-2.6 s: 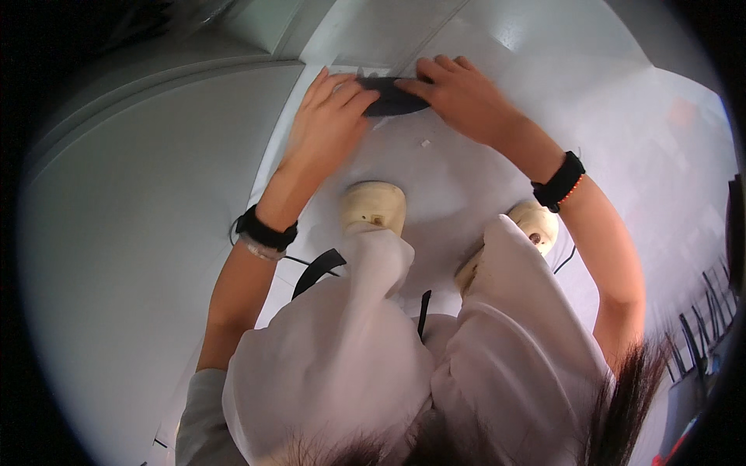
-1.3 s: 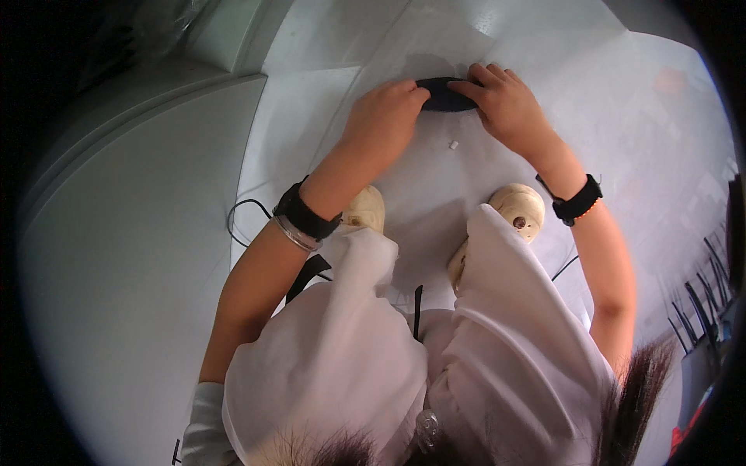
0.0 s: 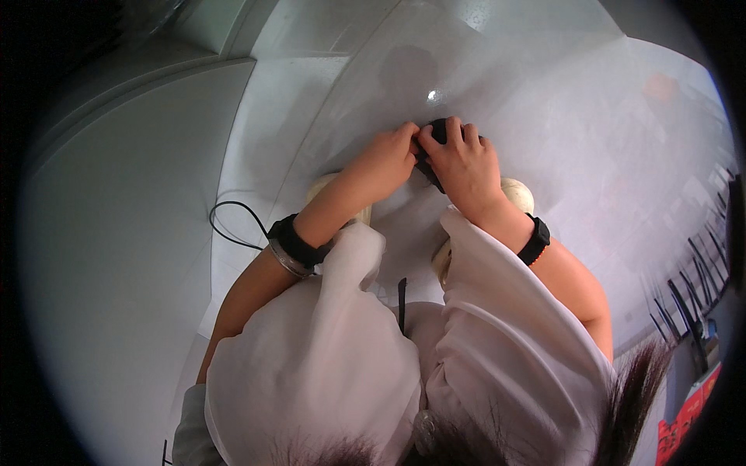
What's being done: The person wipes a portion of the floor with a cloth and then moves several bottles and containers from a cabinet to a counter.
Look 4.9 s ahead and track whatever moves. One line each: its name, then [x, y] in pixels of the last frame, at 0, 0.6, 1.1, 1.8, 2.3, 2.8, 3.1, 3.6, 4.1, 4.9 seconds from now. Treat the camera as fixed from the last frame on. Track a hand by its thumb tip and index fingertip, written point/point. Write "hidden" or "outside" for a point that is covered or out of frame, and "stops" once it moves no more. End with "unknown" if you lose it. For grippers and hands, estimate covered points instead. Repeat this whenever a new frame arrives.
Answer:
dark cleaning cloth: [434, 149] [454, 141] [492, 153] [480, 120] [453, 99] [429, 92] [437, 104] [367, 109] [347, 82] [434, 186]
left hand: [407, 149]/[416, 136] [383, 128]/[394, 111] [367, 110]/[376, 97] [432, 46]/[489, 73] [415, 35]/[467, 58] [403, 31]/[451, 48] [434, 44]/[460, 51] [388, 117]/[375, 78] [365, 83]/[348, 55] [445, 203]/[443, 168]
right hand: [438, 151]/[437, 133] [446, 159]/[440, 155] [501, 158]/[489, 135] [492, 122]/[501, 85] [472, 113]/[478, 67] [452, 121]/[465, 95] [455, 99]/[476, 90] [532, 82]/[507, 103] [567, 163]/[555, 181] [575, 171]/[572, 180]

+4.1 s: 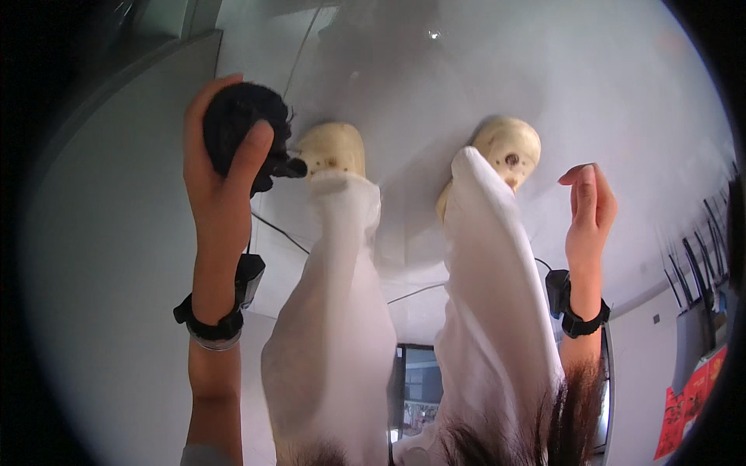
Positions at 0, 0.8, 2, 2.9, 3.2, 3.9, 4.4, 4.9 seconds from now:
dark cleaning cloth: [247, 132] [408, 200] [251, 318] [234, 335] [235, 348] [283, 378] [325, 370] [325, 361]
grey cabinet door: hidden hidden [218, 193] [166, 162] [173, 172] [182, 200] stops
grey cabinet door: [117, 233] [117, 233] [117, 233] [117, 233] [117, 233] [117, 233] [219, 281] [229, 259]
left hand: [267, 128]/[242, 85] [423, 218]/[417, 176] [255, 319]/[235, 308] [234, 335]/[219, 325] [234, 350]/[222, 339] [278, 381]/[271, 370] [321, 371]/[317, 365] [321, 361]/[317, 356]
right hand: [583, 166]/[565, 185] [593, 166]/[588, 173] [420, 180]/[395, 148] [204, 158]/[195, 134] [193, 173]/[183, 133] [213, 211]/[207, 208] [201, 274]/[193, 270] [209, 271]/[196, 262]

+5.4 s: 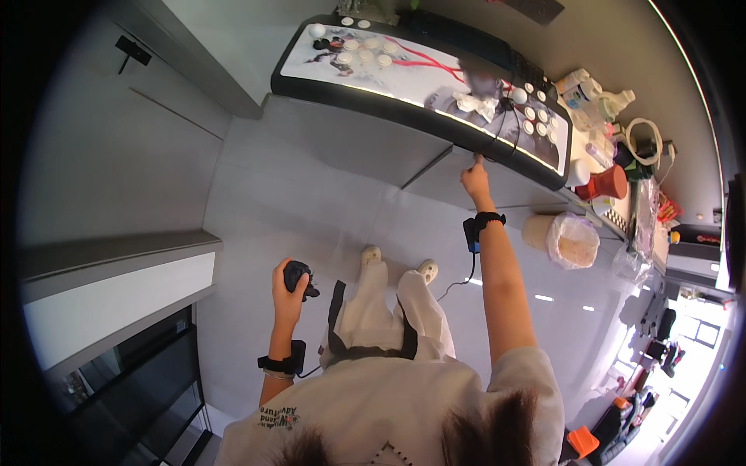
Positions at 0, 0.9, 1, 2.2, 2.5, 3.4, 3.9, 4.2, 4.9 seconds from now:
dark cleaning cloth: [297, 278] [340, 250] [343, 249] [389, 281] [366, 306] [317, 269] [245, 246] [239, 244] [310, 255]
grey cabinet door: [469, 182] [500, 246] [501, 247] [507, 253] stops
grey cabinet door: [344, 142] [344, 142] [344, 142] [350, 146] [344, 142] [317, 179] [284, 179] [284, 173] [239, 217]
left hand: [306, 274]/[292, 260] [349, 251]/[340, 230] [352, 250]/[343, 228] [399, 281]/[382, 259] [376, 302]/[355, 285] [324, 273]/[319, 237] [252, 247]/[242, 226] [246, 242]/[236, 221] [318, 254]/[301, 238]
right hand: [466, 172]/[475, 154] [502, 305]/[520, 295] [504, 306]/[522, 296] [441, 168]/[448, 150] [421, 158]/[432, 139] [351, 275]/[339, 257] [355, 253]/[343, 241] [432, 250]/[429, 236] [562, 177]/[584, 179]

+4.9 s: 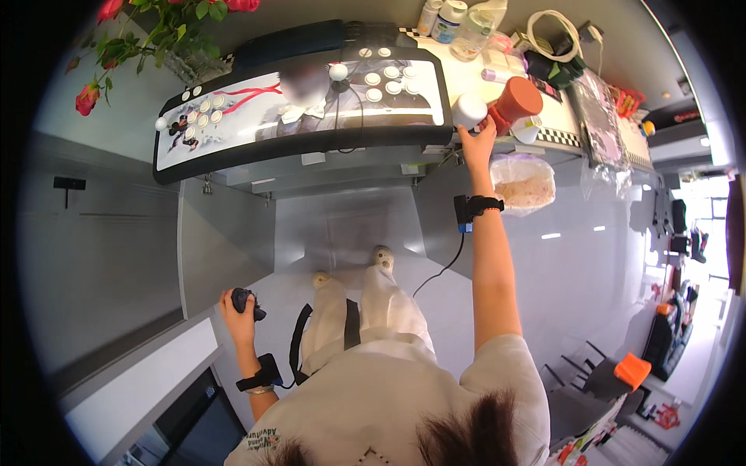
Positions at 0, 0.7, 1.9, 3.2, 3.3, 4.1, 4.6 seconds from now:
dark cleaning cloth: [244, 302] [256, 320] [285, 315] [297, 313] [296, 314] stops
white cylindrical container: [469, 112] [488, 133] [258, 211] [233, 174] [233, 173] [242, 178] [242, 193]
left hand: [249, 299]/[232, 290] [260, 316]/[244, 308] [290, 316]/[278, 308] [303, 311]/[291, 305] [302, 313]/[290, 307] stops
right hand: [458, 126]/[488, 115] [472, 133]/[502, 133] [270, 220]/[274, 186] [238, 182]/[235, 151] [238, 181]/[234, 150] [231, 176]/[238, 158] [240, 205]/[243, 172]

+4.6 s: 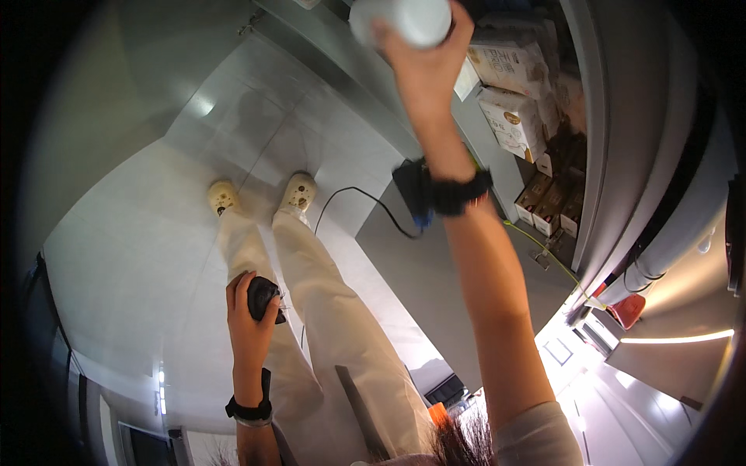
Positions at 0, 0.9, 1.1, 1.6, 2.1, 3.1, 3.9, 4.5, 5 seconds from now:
dark cleaning cloth: [263, 299] [318, 316] [347, 320] [327, 314] [321, 316] [477, 380] [471, 372] [419, 319] [362, 285]
white cylindrical container: [402, 20] [524, 157] [525, 158] [523, 146] [531, 155] stops
red hourglass-shaped vase: [622, 309] [622, 309] [622, 309] [622, 309] [622, 309] [622, 300] [617, 353] [545, 312] [532, 240]
left hand: [274, 299]/[254, 272] [327, 316]/[310, 292] [354, 321]/[342, 295] [335, 315]/[324, 288] [328, 318]/[319, 290] [474, 382]/[494, 357] [471, 373]/[485, 347] [424, 328]/[428, 300] [369, 290]/[368, 259]
right hand: [371, 28]/[442, 0] [517, 166]/[540, 153] [517, 163]/[541, 151] [517, 148]/[540, 137] [542, 198]/[545, 191] [605, 269]/[605, 282] [598, 325]/[603, 323] [494, 290]/[521, 268] [511, 215]/[536, 208]

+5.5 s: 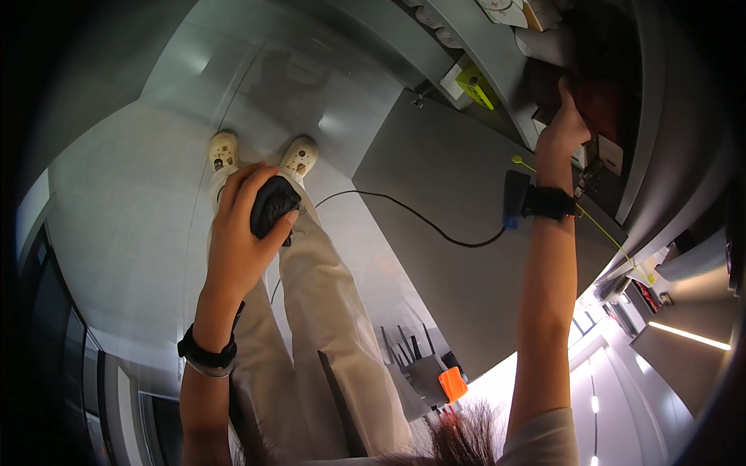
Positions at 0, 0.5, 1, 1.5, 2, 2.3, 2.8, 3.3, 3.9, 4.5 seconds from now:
dark cleaning cloth: [274, 207] [284, 209] [282, 208] [277, 210] [282, 212] [293, 226] [275, 233] [316, 245] [287, 233] [299, 238]
white cylindrical container: [544, 45] [544, 45] [544, 45] [561, 34] hidden hidden hidden hidden hidden hidden
red hourglass-shaped vase: [577, 103] [579, 95] [593, 94] [593, 94] [593, 94] [593, 94] hidden hidden hidden hidden
left hand: [287, 213]/[275, 169] [296, 216]/[286, 173] [293, 217]/[282, 173] [287, 217]/[276, 176] [290, 220]/[281, 178] [303, 235]/[293, 193] [287, 238]/[281, 192] [325, 250]/[323, 209] [300, 238]/[293, 193] [311, 243]/[305, 198]
right hand: [559, 80]/[584, 84] [560, 72]/[580, 75] [543, 72]/[574, 65] [552, 35]/[573, 18] [552, 14]/[566, 1] [528, 76]/[555, 67] [632, 284]/[643, 290] [644, 255]/[646, 268] [642, 249]/[648, 259] [648, 272]/[657, 286]

